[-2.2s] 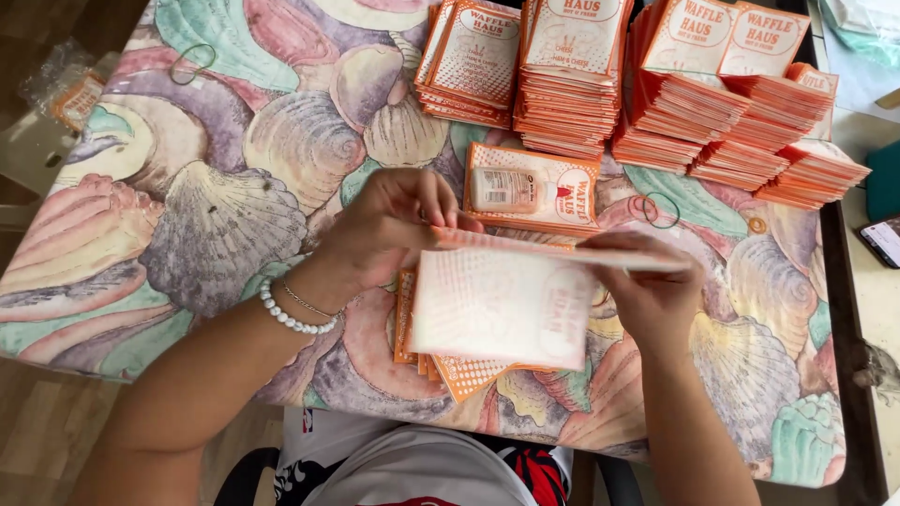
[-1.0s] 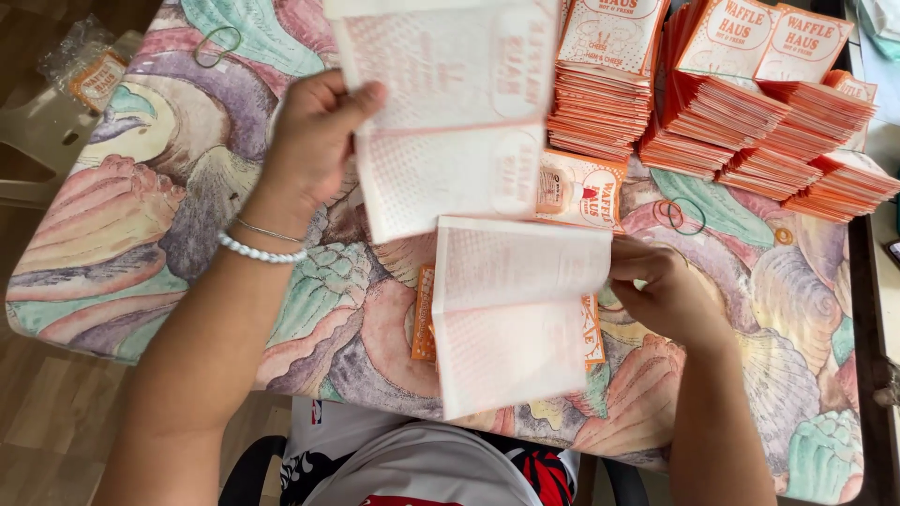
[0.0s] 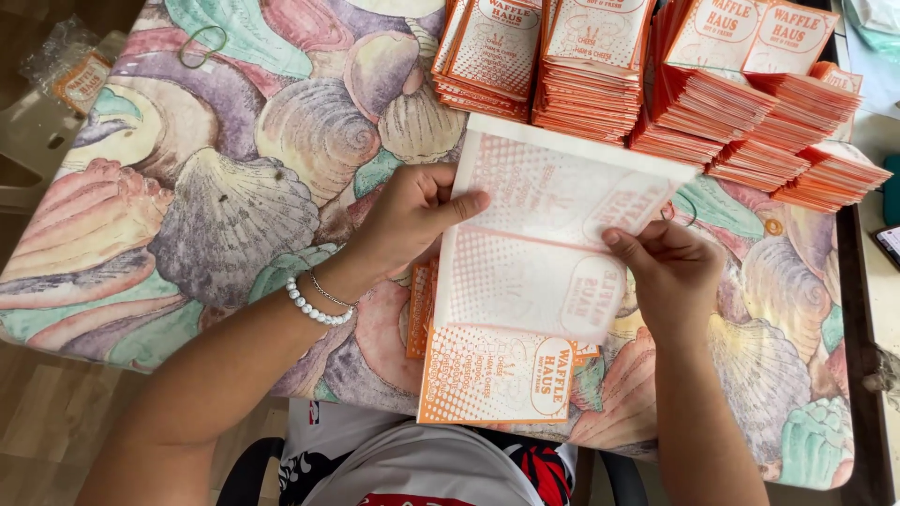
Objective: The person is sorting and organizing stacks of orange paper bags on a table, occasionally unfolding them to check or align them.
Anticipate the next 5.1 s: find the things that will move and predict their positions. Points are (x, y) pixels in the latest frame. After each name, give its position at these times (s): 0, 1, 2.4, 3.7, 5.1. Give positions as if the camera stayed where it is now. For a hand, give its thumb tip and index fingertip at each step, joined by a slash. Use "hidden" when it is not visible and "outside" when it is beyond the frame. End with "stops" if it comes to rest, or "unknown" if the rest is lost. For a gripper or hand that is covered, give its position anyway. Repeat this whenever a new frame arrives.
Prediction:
bunch of orange and white paper bags: (492, 316) (492, 316) (502, 341) (481, 347) (500, 349)
unfolded printed paper bag: (541, 239) (533, 381) hidden hidden hidden
left hand: (476, 194)/(473, 206) (421, 360)/(463, 360) (491, 363)/(498, 308) (428, 332)/(412, 277) (511, 397)/(453, 286)
right hand: (610, 234)/(622, 238) (587, 341)/(571, 329) (524, 380)/(482, 248) (551, 344)/(627, 265) (498, 340)/(498, 317)

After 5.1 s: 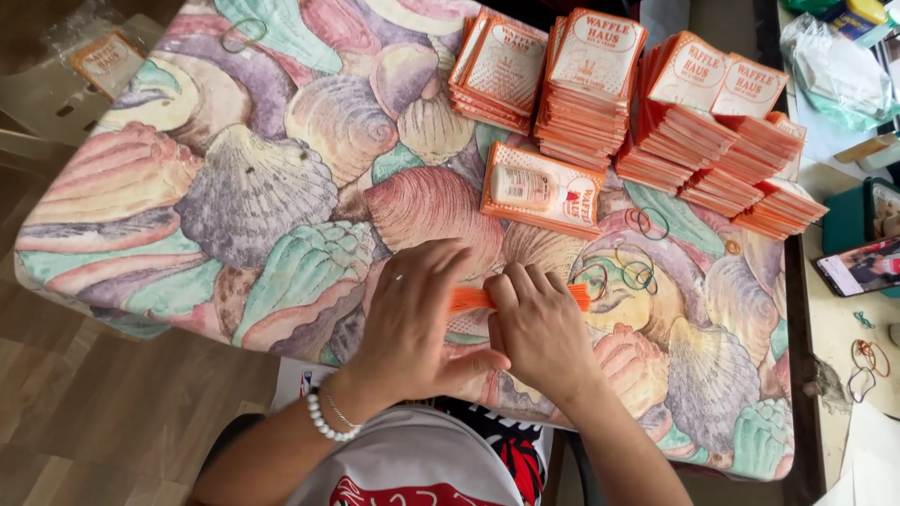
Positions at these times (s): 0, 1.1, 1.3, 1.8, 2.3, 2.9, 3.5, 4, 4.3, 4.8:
bunch of orange and white paper bags: (513, 298) (495, 315) (494, 322) (494, 325) (493, 321) (492, 322) (492, 333) (492, 319) stops
left hand: (512, 355)/(467, 255) (437, 314)/(429, 288) (436, 317)/(428, 294) (437, 324)/(431, 306) (437, 318)/(434, 303) (433, 324)/(430, 314) (432, 319)/(430, 311) stops
right hand: (496, 318)/(496, 298) (541, 276)/(534, 282) (542, 270)/(534, 251) (549, 270)/(545, 260) (558, 299)/(552, 275) (558, 274)/(556, 257) (568, 336)/(543, 303) (576, 275)/(568, 248) (562, 310)/(554, 291) (567, 307)/(555, 285)

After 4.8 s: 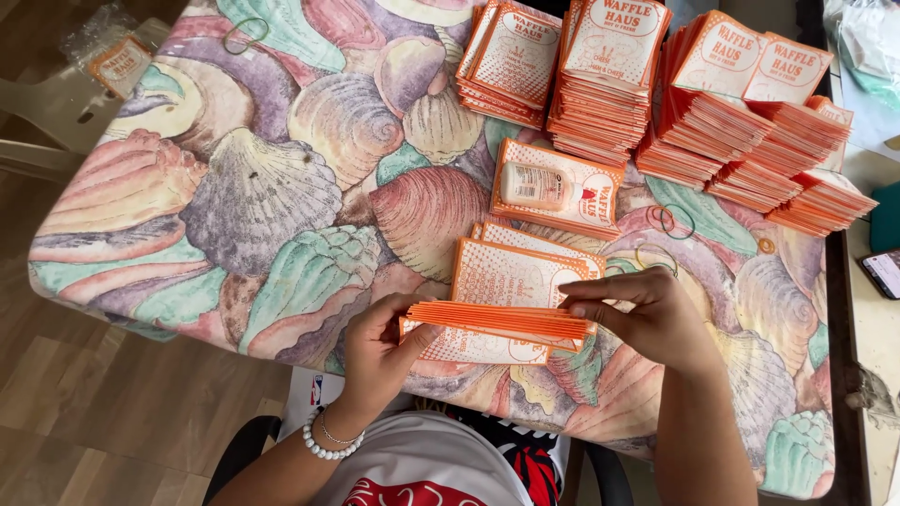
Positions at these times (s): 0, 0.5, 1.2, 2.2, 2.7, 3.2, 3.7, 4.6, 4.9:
right hand: (578, 311)/(566, 288) (571, 296)/(558, 263) (548, 314)/(536, 286) (567, 267)/(569, 241) (567, 292)/(565, 271) (555, 320)/(541, 301) (559, 321)/(550, 296) (574, 310)/(577, 278) (578, 308)/(569, 276)

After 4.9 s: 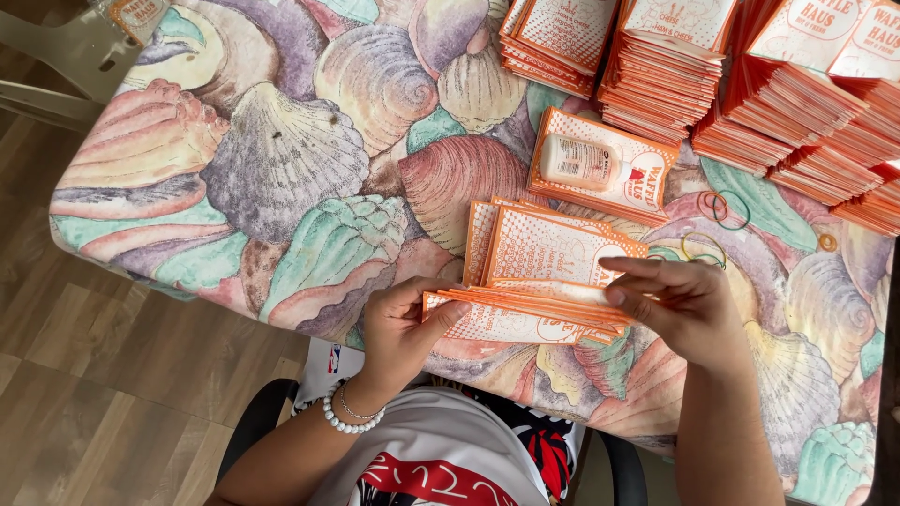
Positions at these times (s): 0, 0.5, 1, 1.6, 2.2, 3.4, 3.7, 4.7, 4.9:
bunch of orange and white paper bags: (523, 311) (523, 310) (521, 312) (505, 313) (540, 276) (555, 314) (552, 292) (543, 324) (543, 330)
left hand: (465, 304)/(460, 293) (463, 301)/(462, 288) (465, 299)/(460, 289) (456, 301)/(447, 285) (463, 270)/(457, 265) (525, 292)/(494, 217) (507, 316)/(491, 239) (480, 319)/(475, 278) (477, 320)/(477, 276)
right hand: (616, 298)/(609, 263) (607, 293)/(601, 259) (601, 301)/(596, 265) (595, 298)/(595, 267) (610, 242)/(613, 214) (544, 308)/(568, 276) (532, 306)/(527, 267) (589, 312)/(566, 280) (586, 312)/(572, 298)

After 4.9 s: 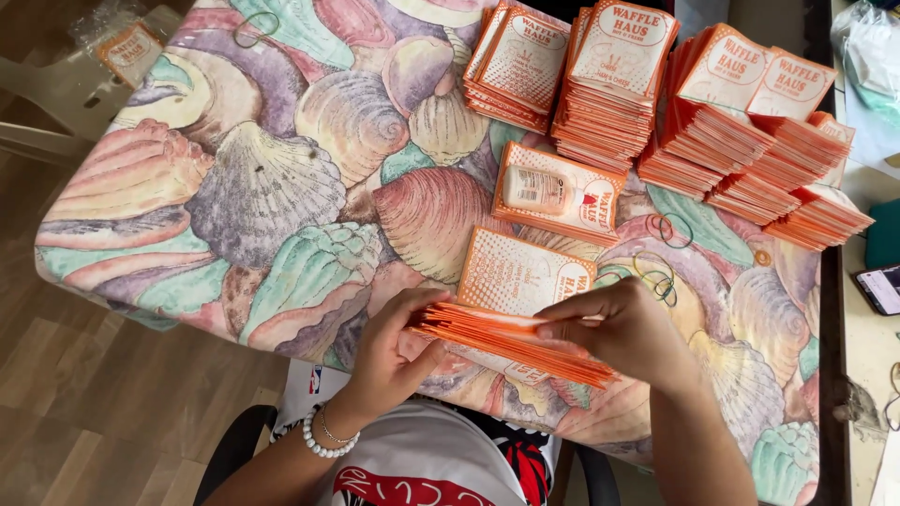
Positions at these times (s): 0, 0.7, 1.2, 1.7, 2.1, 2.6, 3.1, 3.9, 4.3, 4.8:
left hand: (448, 336)/(446, 296) (448, 336)/(445, 314) (444, 333)/(446, 308) (443, 331)/(445, 299) (442, 335)/(445, 309) (445, 337)/(448, 324) (444, 337)/(447, 320) (444, 336)/(441, 315) (445, 338)/(442, 323) (445, 334)/(442, 310)
right hand: (548, 326)/(535, 314) (559, 313)/(550, 302) (535, 333)/(524, 309) (548, 317)/(532, 320) (546, 312)/(539, 309) (558, 267)/(551, 246) (564, 350)/(547, 326) (565, 331)/(551, 322) (561, 274)/(558, 256) (550, 329)/(547, 316)

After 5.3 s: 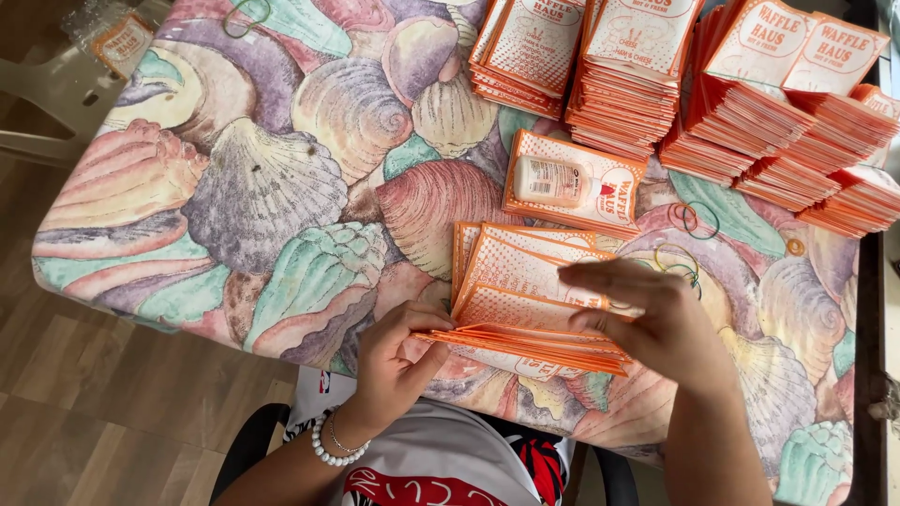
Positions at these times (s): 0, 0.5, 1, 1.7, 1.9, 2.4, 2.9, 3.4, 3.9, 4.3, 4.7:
bunch of orange and white paper bags: (523, 351) (527, 354) (521, 353) (520, 352) (523, 350) (519, 354) (509, 359) (512, 369) (516, 365) (519, 367) (525, 365)
left hand: (450, 340)/(449, 328) (450, 343)/(449, 339) (451, 341)/(449, 336) (456, 357)/(453, 352) (455, 348)/(453, 347) (449, 343)/(456, 331) (447, 339)/(444, 329) stops
right hand: (577, 311)/(566, 284) (570, 278)/(564, 252) (564, 323)/(562, 308) (553, 300)/(558, 266) (553, 292)/(555, 276) (558, 358)/(548, 351) (561, 367)/(547, 352) (547, 403)/(534, 365) (557, 369)/(542, 353) (566, 373)/(559, 342) (569, 316)/(552, 318)

